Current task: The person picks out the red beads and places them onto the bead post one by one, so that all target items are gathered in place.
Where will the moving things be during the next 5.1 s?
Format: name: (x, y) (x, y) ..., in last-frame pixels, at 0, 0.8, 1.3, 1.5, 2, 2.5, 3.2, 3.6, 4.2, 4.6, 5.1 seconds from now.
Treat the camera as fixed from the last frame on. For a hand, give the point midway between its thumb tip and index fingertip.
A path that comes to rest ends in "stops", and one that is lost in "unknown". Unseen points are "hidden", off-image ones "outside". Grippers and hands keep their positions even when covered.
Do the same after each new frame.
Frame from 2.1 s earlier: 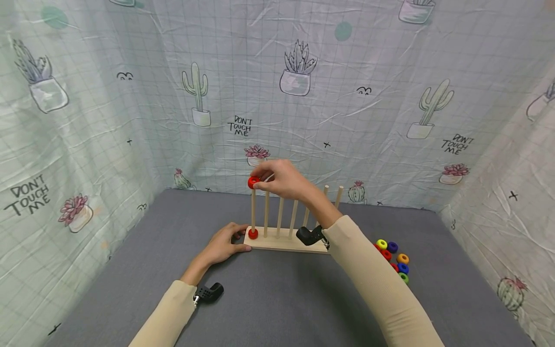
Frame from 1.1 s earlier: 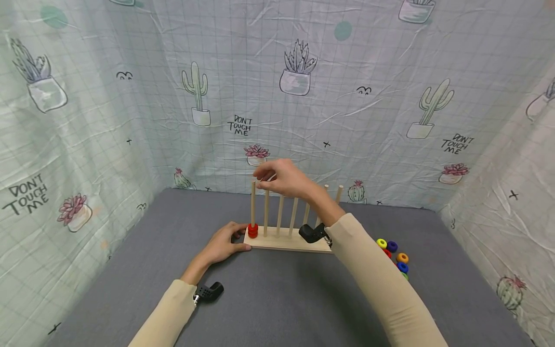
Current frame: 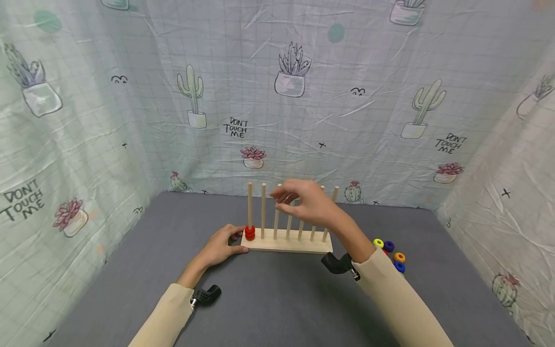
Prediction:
right hand: (272, 204) (297, 231) (313, 239) (321, 241) (344, 241) (367, 242) (370, 247) (369, 249) (368, 249) (370, 246) (366, 243)

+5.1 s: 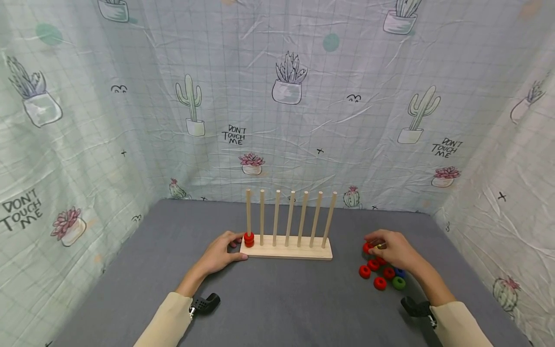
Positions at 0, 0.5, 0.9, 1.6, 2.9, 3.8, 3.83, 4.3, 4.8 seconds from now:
red wooden bead: (368, 248) (366, 246) (364, 246) (351, 243) (333, 244) (321, 242) (321, 242) (317, 241) (311, 239)
right hand: (365, 247) (363, 248) (360, 247) (349, 245) (331, 246) (317, 245) (317, 245) (313, 245) (306, 243)

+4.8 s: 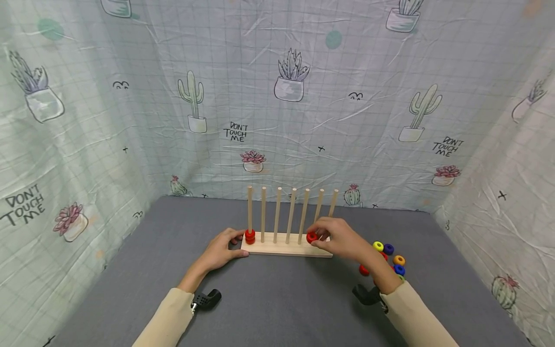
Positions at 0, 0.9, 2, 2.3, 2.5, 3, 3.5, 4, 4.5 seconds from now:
red wooden bead: (312, 237) (296, 227) (269, 212) (263, 206) (260, 202) (254, 195) (252, 186) (251, 181) (250, 180)
right hand: (308, 241) (292, 231) (264, 215) (259, 211) (256, 206) (250, 198) (248, 188) (246, 183) (246, 181)

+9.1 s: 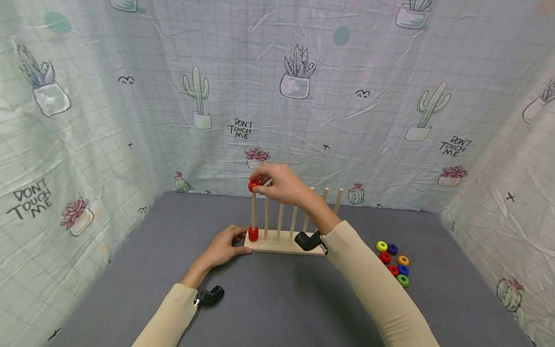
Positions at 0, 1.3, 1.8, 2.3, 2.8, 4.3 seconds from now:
red wooden bead: (254, 185) (253, 227) stops
right hand: (250, 187) (253, 186) (266, 187) (279, 202) (298, 223) (350, 248)

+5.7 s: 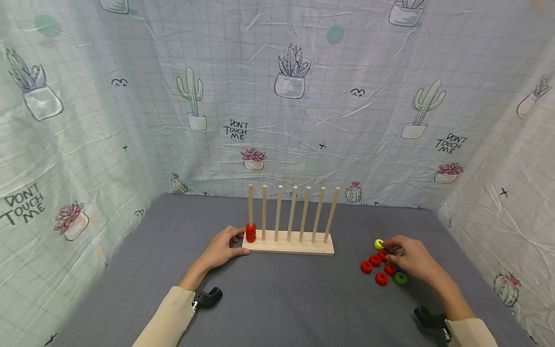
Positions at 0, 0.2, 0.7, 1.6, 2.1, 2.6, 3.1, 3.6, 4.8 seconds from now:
red wooden bead: (382, 255) (382, 255) (382, 254) (382, 250) (375, 247) (367, 248) (360, 247) (355, 246) (341, 246)
right hand: (383, 255) (382, 255) (380, 257) (378, 252) (370, 250) (363, 250) (357, 249) (351, 249) (337, 249)

